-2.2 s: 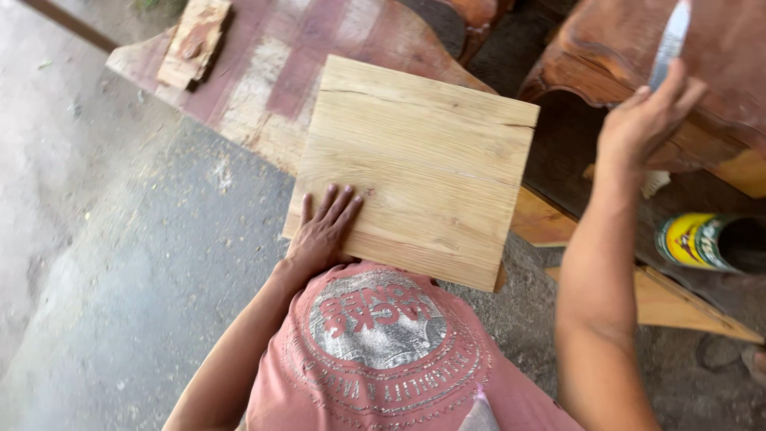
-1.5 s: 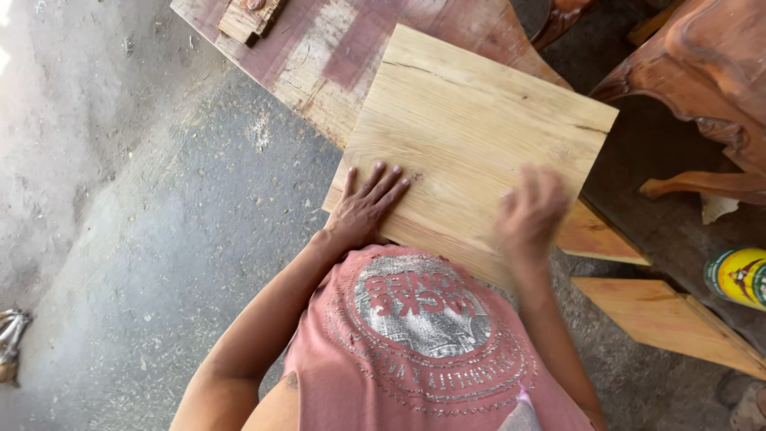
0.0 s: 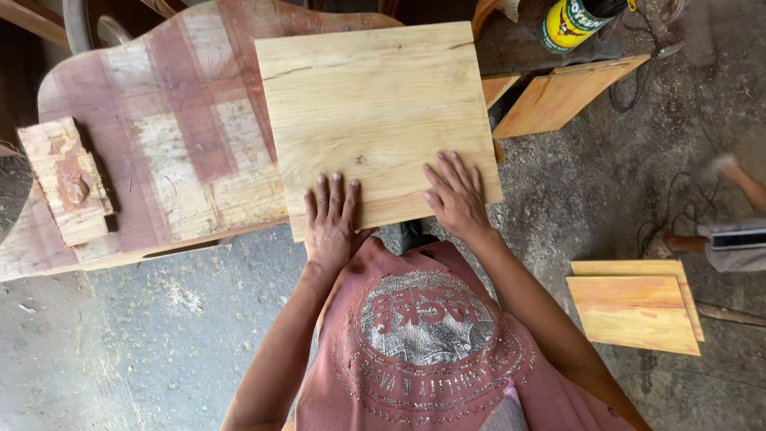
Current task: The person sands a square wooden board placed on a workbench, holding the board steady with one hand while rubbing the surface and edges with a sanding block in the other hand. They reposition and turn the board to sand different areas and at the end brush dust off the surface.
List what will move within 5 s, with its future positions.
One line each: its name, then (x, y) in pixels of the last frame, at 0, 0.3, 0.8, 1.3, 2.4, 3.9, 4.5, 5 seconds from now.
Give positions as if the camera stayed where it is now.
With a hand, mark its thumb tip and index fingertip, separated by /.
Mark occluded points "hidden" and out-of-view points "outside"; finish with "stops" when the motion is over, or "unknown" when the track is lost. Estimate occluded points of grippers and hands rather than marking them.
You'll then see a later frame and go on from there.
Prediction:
square light wooden board: (377, 129) (386, 121) (396, 109) (391, 112) (388, 132) (386, 144) (381, 140) (378, 144)
folded reddish sandpaper piece: (509, 10) (509, 10) (509, 10) (504, 25) (449, 223) (472, 174) (393, 178) (524, 215)
left hand: (377, 230)/(352, 179) (358, 217)/(338, 171) (438, 133)/(395, 99) (427, 137)/(387, 112) (432, 234)/(432, 229) (310, 140)/(314, 110) (306, 139)/(311, 109) (302, 137)/(306, 107)
right hand: (422, 190)/(423, 160) (475, 152)/(483, 128) (492, 55)/(495, 41) (499, 30)/(492, 28) (470, 229)/(444, 206) (413, 176)/(430, 160) (388, 171)/(383, 155) (518, 207)/(511, 204)

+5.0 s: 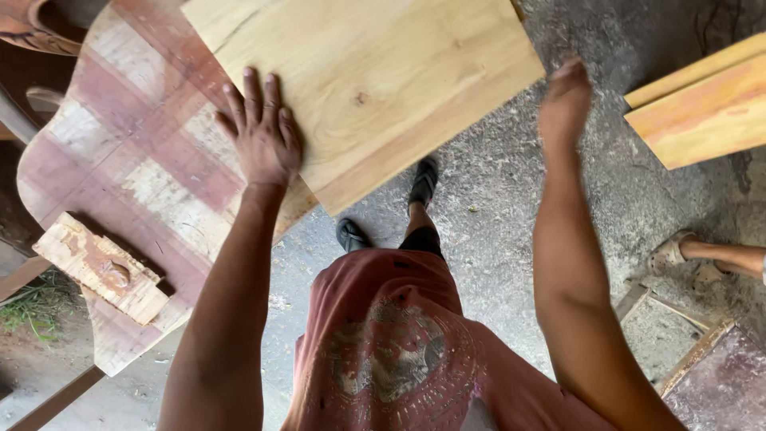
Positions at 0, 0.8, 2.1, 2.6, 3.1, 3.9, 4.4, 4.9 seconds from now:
square light wooden board: (365, 72) (479, 24) (459, 8) (392, 127) (363, 98) (319, 86) (308, 93) (276, 133)
folded reddish sandpaper piece: (567, 67) (739, 18) outside (559, 98) (504, 131) (440, 175) (441, 176) (367, 199)
left hand: (283, 107)/(269, 73) (295, 157)/(322, 94) (268, 120)/(221, 114) (336, 234)/(345, 192) (304, 206)/(308, 163) (237, 134)/(212, 115) (332, 165)/(303, 132) (309, 283)/(281, 289)
right hand: (558, 60)/(547, 62) (705, 42)/(662, 55) outside (538, 115)/(533, 77) (489, 132)/(489, 102) (431, 197)/(417, 167) (438, 184)/(428, 169) (363, 205)/(345, 189)

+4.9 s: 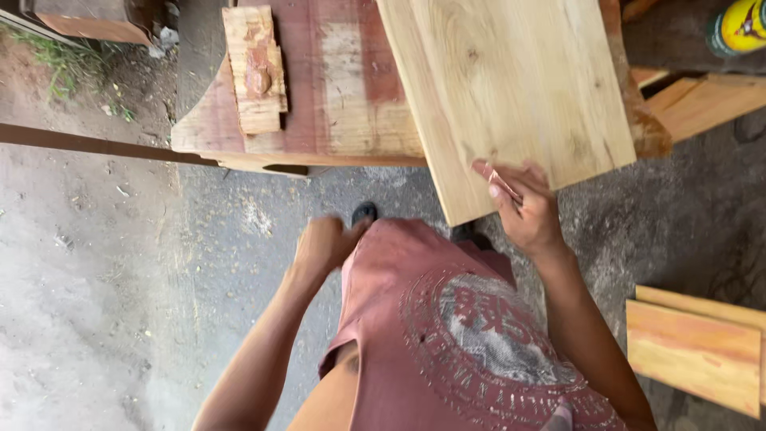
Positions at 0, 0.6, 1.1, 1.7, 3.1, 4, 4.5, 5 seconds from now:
square light wooden board: (505, 84) (510, 73) (513, 40) (518, 44) stops
folded reddish sandpaper piece: (500, 181) (421, 138) outside (403, 13) outside outside outside outside
left hand: (371, 215)/(341, 204) (443, 176)/(444, 142) outside (424, 21)/(420, 0) outside outside outside outside
right hand: (494, 182)/(490, 163) (480, 108)/(485, 77) (469, 92)/(497, 34) (473, 92)/(500, 35) (480, 83)/(499, 34) (485, 78)/(506, 32) (488, 75)/(503, 37) (491, 75)/(505, 39)

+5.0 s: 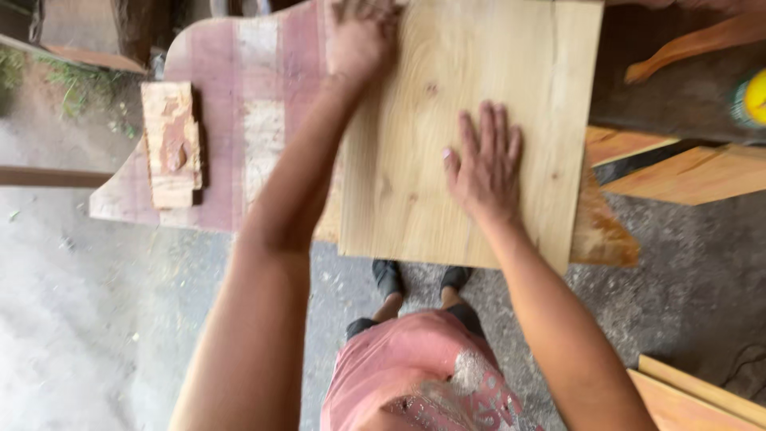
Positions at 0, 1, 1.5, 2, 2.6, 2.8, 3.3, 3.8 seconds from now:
square light wooden board: (467, 132) (464, 130) (462, 120) (457, 104) (457, 94) (459, 110) (459, 101) (458, 99)
folded reddish sandpaper piece: (371, 10) (391, 254) (442, 200) (423, 90) (398, 164) outside (392, 26) (383, 136)
left hand: (400, 37)/(400, 3) (370, 254)/(377, 253) (348, 152)/(322, 145) (347, 140)/(333, 119) (351, 141)/(338, 120) (349, 140)/(336, 118) (345, 137)/(328, 118) (346, 136)/(319, 119)
right hand: (449, 152)/(467, 114) (427, 237)/(406, 226) (424, 223)/(416, 194) (410, 129)/(401, 100) (397, 151)/(373, 132) (415, 32)/(415, 1) (375, 71)/(367, 38) (393, 143)/(368, 120)

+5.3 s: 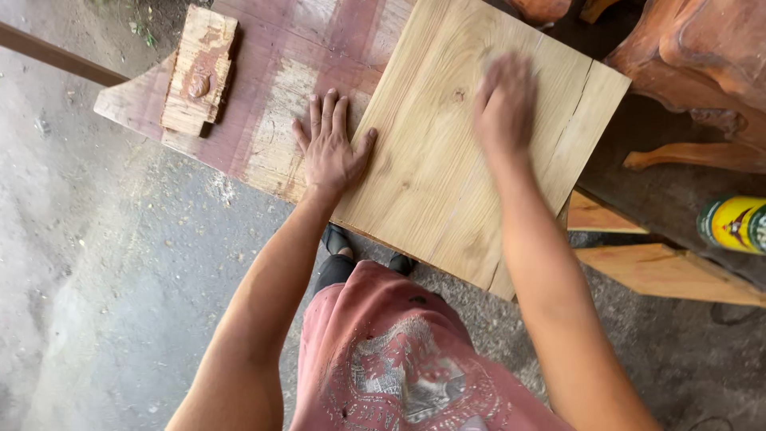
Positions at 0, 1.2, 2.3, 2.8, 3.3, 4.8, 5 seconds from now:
square light wooden board: (479, 141) (480, 130) (482, 146) (480, 142) (470, 151) (459, 221) (456, 214)
folded reddish sandpaper piece: (505, 72) (426, 159) outside (496, 130) (550, 99) (332, 241) (469, 315)
left hand: (373, 128)/(341, 95) (375, 133)/(343, 100) (357, 122)/(344, 97) (373, 129)/(343, 98) (368, 127)/(338, 95) (393, 172)/(385, 130) (394, 170)/(386, 127)
right hand: (480, 91)/(494, 67) (424, 155)/(414, 133) (411, 25)/outside (484, 135)/(483, 108) (523, 93)/(531, 64) (347, 253)/(323, 238) (457, 313)/(461, 298)

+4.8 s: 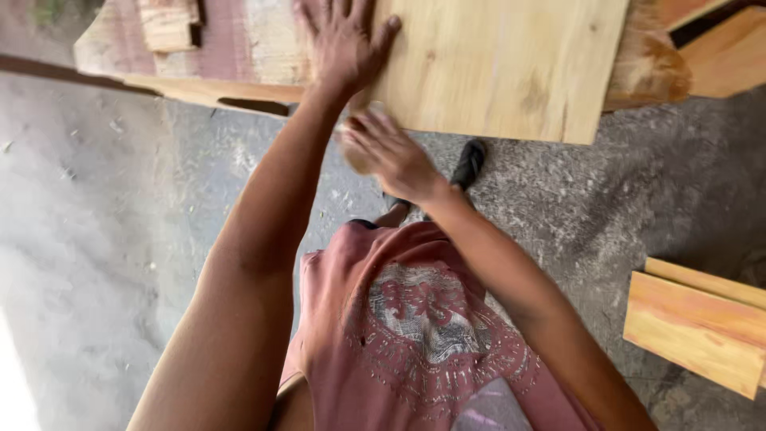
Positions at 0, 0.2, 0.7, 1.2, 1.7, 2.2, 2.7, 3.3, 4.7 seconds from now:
square light wooden board: (491, 48) (485, 44) (476, 12) outside (469, 8) outside outside (470, 1) outside
folded reddish sandpaper piece: (361, 134) (537, 151) (531, 167) (501, 108) outside outside outside (434, 114) (402, 95)
left hand: (397, 19)/outside (397, 21)/outside outside (399, 7)/outside (390, 9)/outside outside (382, 5)/outside (381, 2)/outside outside
right hand: (382, 144)/(352, 131) (522, 157)/(522, 136) (523, 164)/(522, 142) (471, 147)/(464, 118) outside outside (520, 11)/outside (452, 116)/(427, 87) (413, 104)/(398, 71)

